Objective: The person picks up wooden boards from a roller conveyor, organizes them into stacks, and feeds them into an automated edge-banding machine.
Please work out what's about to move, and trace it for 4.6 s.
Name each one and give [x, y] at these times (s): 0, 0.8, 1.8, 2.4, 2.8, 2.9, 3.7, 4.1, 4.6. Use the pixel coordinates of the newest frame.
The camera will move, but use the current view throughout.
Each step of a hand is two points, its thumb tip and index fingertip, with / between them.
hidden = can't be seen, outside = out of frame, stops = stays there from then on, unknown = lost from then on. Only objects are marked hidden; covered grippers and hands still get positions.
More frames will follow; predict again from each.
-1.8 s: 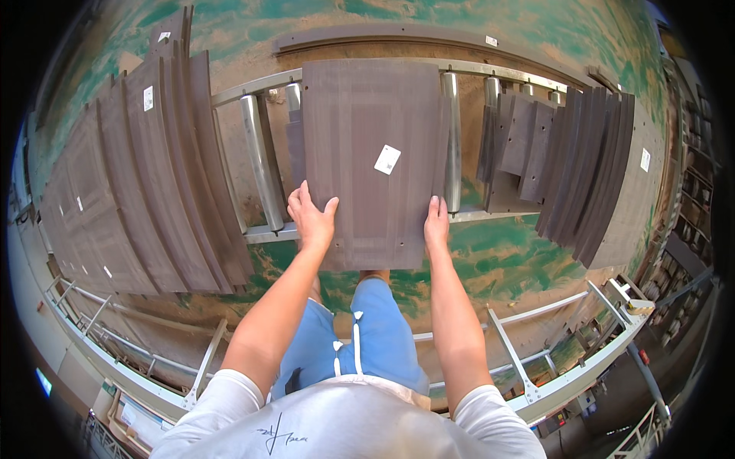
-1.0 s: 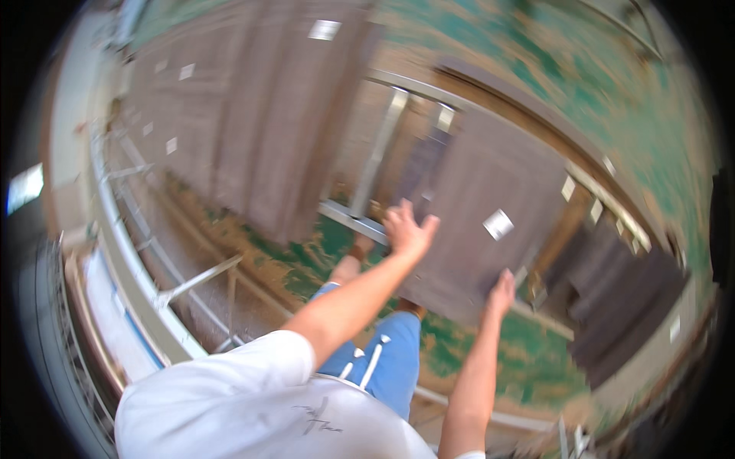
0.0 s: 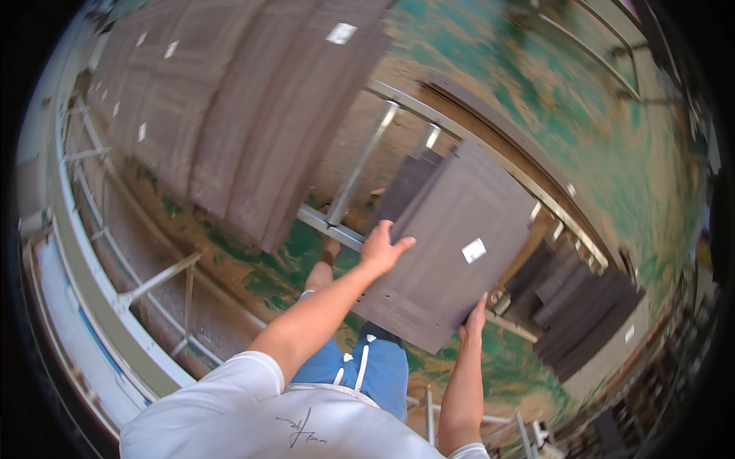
long gray-brown board with white label: [450, 247] [433, 225] [603, 335] [608, 349] hidden hidden hidden hidden hidden
square gray-brown board with groove: hidden [355, 203] [383, 232] [303, 250] [271, 219] [276, 211] [273, 174] [285, 183] [274, 177]
square gray-brown board with groove and holes: hidden [512, 268] [512, 268] [453, 225] [482, 233] [486, 225] [388, 67] [386, 65] [378, 60]
left hand: [412, 240]/[389, 223] [305, 240]/[302, 247] [258, 241]/[276, 242] [227, 274]/[242, 277] [235, 279]/[260, 277] [244, 271]/[270, 269] [269, 241]/[297, 244] [283, 250]/[303, 252] [274, 240]/[293, 249]
right hand: [485, 293]/[470, 290] [475, 301]/[457, 299] [607, 385]/[611, 386] [479, 270]/[475, 270] [533, 264]/[524, 266] [546, 256]/[537, 258] [397, 8]/[417, 14] [409, 40]/[438, 23] [392, 78]/[433, 78]

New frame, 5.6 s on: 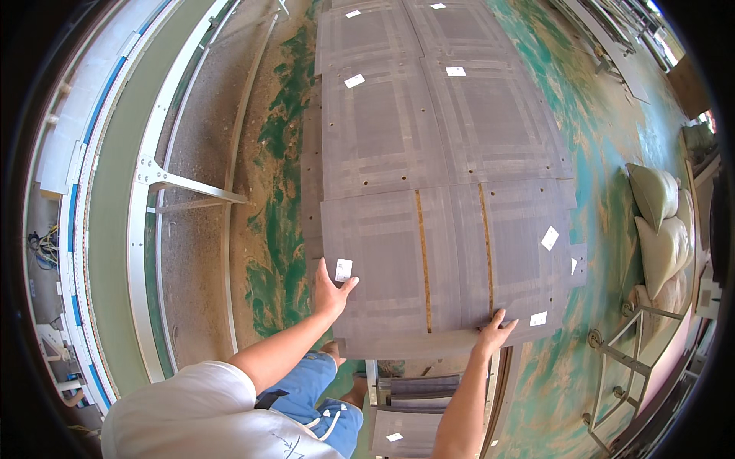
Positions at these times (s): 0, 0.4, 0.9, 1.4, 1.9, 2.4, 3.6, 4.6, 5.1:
square gray-brown board with groove: [393, 264] [381, 262] [375, 251] [374, 240] stops
square gray-brown board with groove and holes: [514, 249] [503, 248] [495, 241] [504, 253] [497, 256] [497, 263] [499, 280] [496, 230] [462, 163]
gray-brown panel with drilled holes and label: [382, 126] [382, 126] [382, 126] [382, 126] [367, 127] stops
left hand: [356, 279]/[321, 259] [349, 272]/[327, 262] [347, 273]/[325, 264] [313, 124]/[307, 134] [329, 103]/[324, 113] [322, 104]/[312, 116] [317, 100]/[302, 112] [325, 58]/[312, 67] [323, 72]/[311, 57]
right hand: [499, 309]/[518, 318] [469, 307]/[488, 319] [462, 301]/[480, 317] [475, 315]/[481, 338] [473, 315]/[470, 340] [467, 319]/[465, 345] [466, 323]/[460, 346] [519, 259]/[535, 278] [507, 58]/[526, 62]

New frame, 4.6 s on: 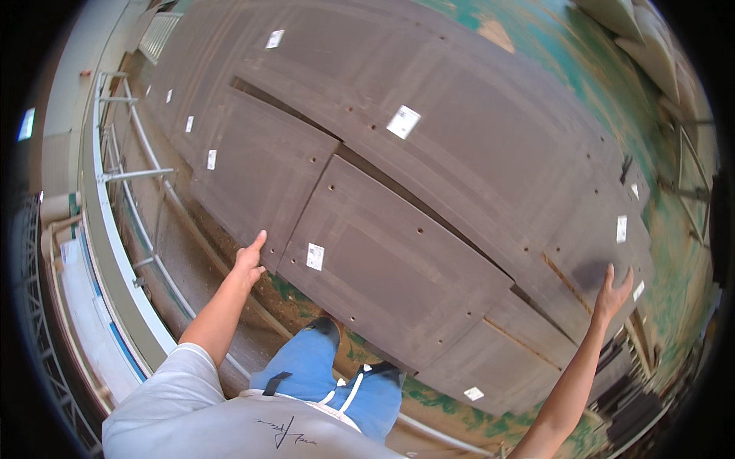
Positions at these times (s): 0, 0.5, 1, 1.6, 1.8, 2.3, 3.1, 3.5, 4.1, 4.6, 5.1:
square gray-brown board with groove: [494, 356] [494, 356] [494, 356] [494, 356] [494, 356] [494, 356] [502, 342] [502, 348] [495, 339] [497, 340] [490, 357]
square gray-brown board with groove and holes: [580, 252] [539, 281] [539, 281] [539, 281] [539, 281] [587, 254] [581, 257] [588, 252] [582, 259] [584, 265] [584, 292]
wide gray-brown panel with corner holes: [262, 172] [263, 165] [260, 164] [258, 183] [263, 179] [259, 185] [264, 186] [262, 168] [264, 166] [269, 169] [288, 209]
wide gray-brown panel with corner holes: [327, 63] [327, 63] [343, 68] [310, 80] [322, 74] [322, 74] [320, 76] [327, 68] [338, 62] [343, 71] hidden
left hand: [263, 231]/[262, 241] [283, 252]/[251, 245] [290, 261]/[267, 259] [275, 261]/[256, 256] [282, 264]/[261, 255] [462, 426]/[476, 424] [498, 416]/[503, 413] [499, 415]/[504, 412] [496, 412]/[500, 408] [494, 413]/[496, 408] [501, 412]/[501, 412]
right hand: [612, 266]/[631, 266] [441, 25]/[460, 7] [434, 19]/[450, 6] [411, 27]/[423, 14] [450, 104]/[464, 84] [606, 310]/[618, 310] [610, 306]/[620, 303] [608, 310]/[618, 306] [603, 317]/[613, 306] stops

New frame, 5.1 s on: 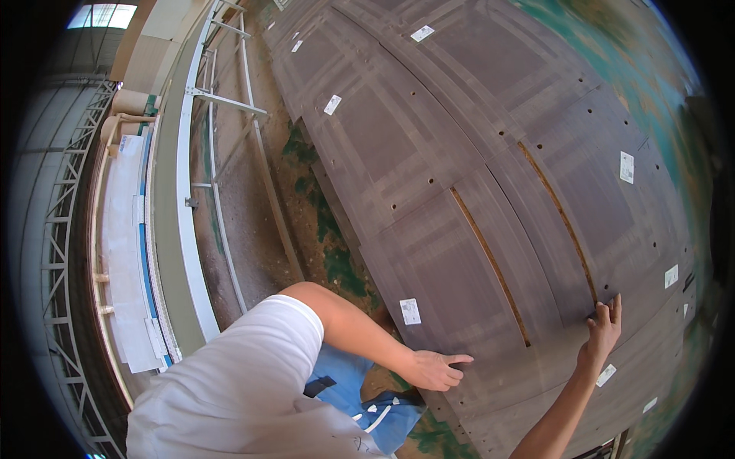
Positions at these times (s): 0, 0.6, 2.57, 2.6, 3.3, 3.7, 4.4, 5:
square gray-brown board with groove: [448, 275] [453, 280] [484, 333] [486, 333] [470, 395] stops
square gray-brown board with groove and holes: [574, 212] [579, 205] [589, 226] [590, 229] [578, 212] stops
gray-brown panel with drilled holes and label: [385, 132] [384, 133] [378, 113] [380, 110] hidden hidden hidden hidden
left hand: [439, 382]/[438, 382] [467, 370]/[478, 336] [463, 356]/[479, 330] [464, 356]/[481, 329] [493, 421]/[499, 408] outside outside outside
right hand: [602, 303]/[615, 292] [598, 297]/[618, 286] [594, 311]/[612, 285] [594, 316]/[611, 289] outside outside outside outside

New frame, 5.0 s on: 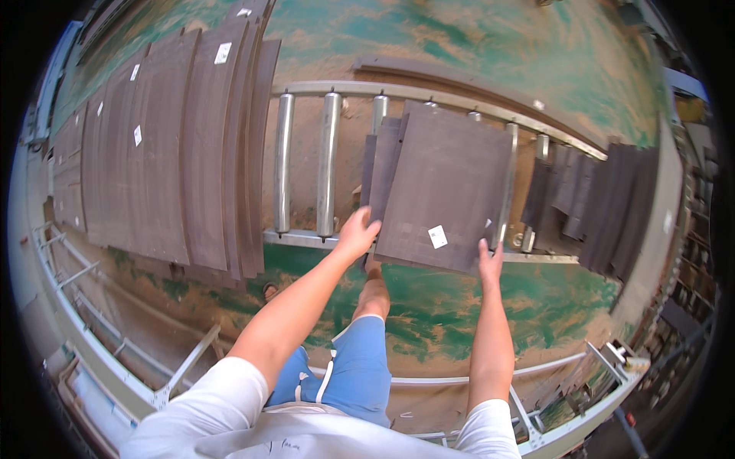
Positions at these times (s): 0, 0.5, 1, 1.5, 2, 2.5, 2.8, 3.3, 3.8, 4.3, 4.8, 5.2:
plain gray-brown board with white label: [446, 189] [451, 190] [381, 164] [164, 124] [116, 139] [99, 144] [101, 137] [101, 130] stops
plain gray-brown board with white label: [396, 172] [326, 184] [235, 204] [151, 239] [120, 210] [117, 207] [110, 196] [119, 187] stops
small smooth gray-brown board with label: hidden hidden hidden hidden hidden hidden hidden hidden [449, 190] [439, 195] [429, 210] [414, 227]
small gray-brown board with corner holes: hidden hidden hidden hidden hidden hidden hidden hidden hidden [375, 162] [370, 161] [344, 188]
small gray-brown board with groove: hidden hidden hidden hidden hidden hidden hidden hidden hidden [444, 137] [428, 141] [413, 145]
left hand: [380, 223]/[369, 210] [392, 185]/[402, 203] [211, 257]/[236, 274] [142, 283]/[161, 286] [144, 236]/[132, 233] [143, 237]/[129, 222] [133, 212]/[119, 204] [134, 207]/[117, 199] [155, 200]/[155, 194] [398, 184]/[383, 188] [367, 179]/[377, 197] [335, 215]/[341, 234]
right hand: [481, 239]/[499, 238] [489, 236]/[491, 242] [458, 181]/[449, 185] [163, 75]/[187, 68] [144, 149]/[157, 123] [125, 147]/[136, 122] [126, 133]/[134, 108] [133, 149]/[141, 133] [427, 276]/[433, 279] [489, 205]/[502, 212] [484, 217]/[482, 231] [487, 238]/[479, 247]

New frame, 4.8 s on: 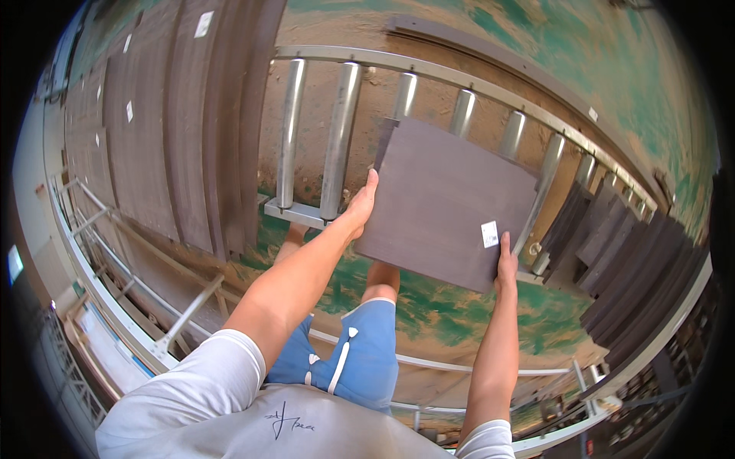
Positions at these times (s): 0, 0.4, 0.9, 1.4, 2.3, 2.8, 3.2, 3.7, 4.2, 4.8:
small smooth gray-brown board with label: [446, 207] [423, 230] [244, 139] [170, 58] [155, 51] [141, 49] [136, 55] [134, 59] [173, 44] [228, 7]
small gray-brown board with corner holes: [385, 143] [345, 184] [186, 238] [179, 202] [150, 174] [147, 166] [149, 168] [151, 172] [153, 172] [158, 165]
small gray-brown board with groove: [459, 135] [438, 142] [154, 119] [110, 126] stops
left hand: [376, 171]/[387, 186] [330, 219]/[337, 236] [154, 274]/[176, 272] [155, 253]/[175, 247] [137, 216]/[151, 216] [134, 208]/[148, 211] [139, 211]/[150, 211] [139, 211]/[153, 215] stops
right hand: [505, 232]/[499, 240] [500, 265]/[490, 267] [221, 68]/[266, 71] [143, 5]/outside [152, 63]/[174, 33] [141, 60]/[159, 35] [136, 69]/[151, 40] [138, 71]/[148, 37] [175, 30]/[187, 27] outside

